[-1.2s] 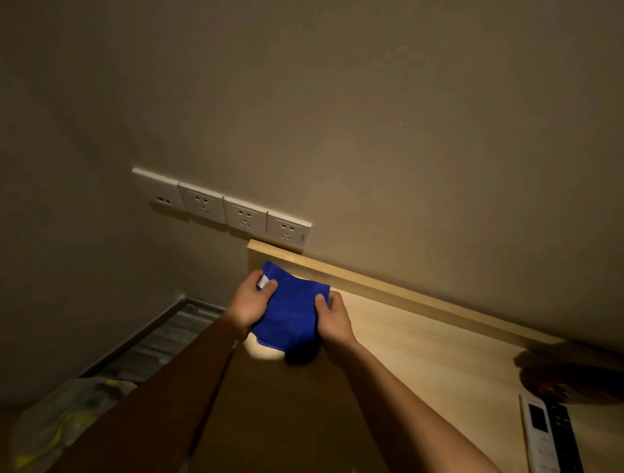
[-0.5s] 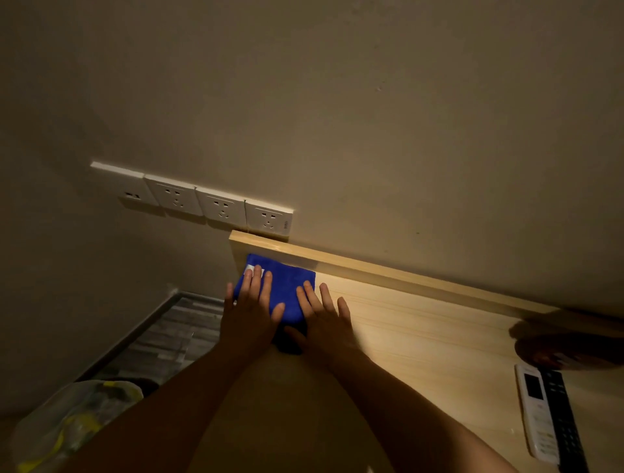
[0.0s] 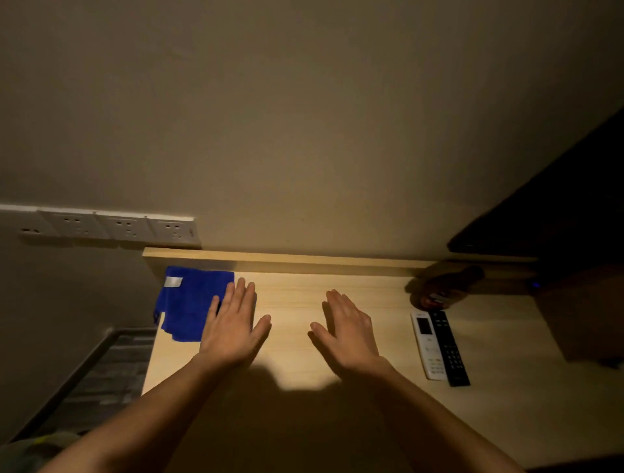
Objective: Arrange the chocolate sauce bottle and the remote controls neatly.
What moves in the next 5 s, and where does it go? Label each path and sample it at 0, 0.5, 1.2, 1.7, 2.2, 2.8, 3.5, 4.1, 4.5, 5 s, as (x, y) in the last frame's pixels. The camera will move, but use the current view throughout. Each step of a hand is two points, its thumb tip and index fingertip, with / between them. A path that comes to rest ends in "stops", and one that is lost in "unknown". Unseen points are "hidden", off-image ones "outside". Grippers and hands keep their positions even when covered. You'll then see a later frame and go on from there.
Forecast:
brown chocolate syrup bottle: (446, 289) (446, 289) (440, 288) (410, 281) (306, 274) (254, 265) (247, 264) stops
left hand: (268, 310)/(249, 277) (405, 313)/(385, 286) (433, 297)/(424, 285) (396, 290)/(395, 271) (293, 283)/(291, 266) (240, 276)/(241, 260) (230, 282)/(214, 265) (261, 395)/(226, 363) stops
right hand: (314, 319)/(329, 288) (466, 318)/(473, 306) (463, 295)/(463, 281) (427, 283)/(428, 270) (321, 274)/(320, 257) (263, 266)/(265, 250) (267, 275)/(276, 250) (382, 342)/(394, 330) (433, 364)/(446, 358) (415, 364)/(435, 358)

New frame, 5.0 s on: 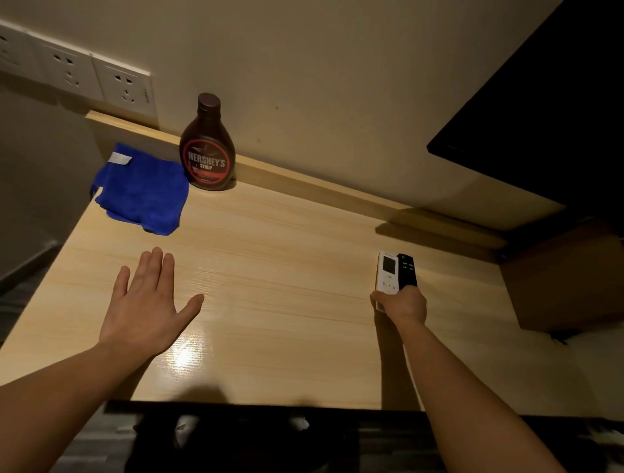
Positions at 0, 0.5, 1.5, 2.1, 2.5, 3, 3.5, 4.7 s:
white remote control: (387, 280) (323, 259) (195, 216) stops
black remote control: (409, 277) (409, 277) (409, 277) (409, 277) (409, 277) (410, 290) (391, 287) (221, 237)
left hand: (198, 291)/(164, 254) (197, 290)/(163, 252) (157, 275)/(106, 239) (157, 274)/(106, 240) (230, 283)/(196, 244) (259, 299)/(220, 261) (259, 298)/(220, 259) (178, 294)/(124, 257)
right hand: (373, 297)/(394, 296) (314, 276)/(328, 281) (172, 232)/(196, 234) (197, 237)/(225, 239) (349, 278)/(367, 279) (405, 300)/(414, 314) (388, 302)/(394, 309) (220, 250)/(228, 256)

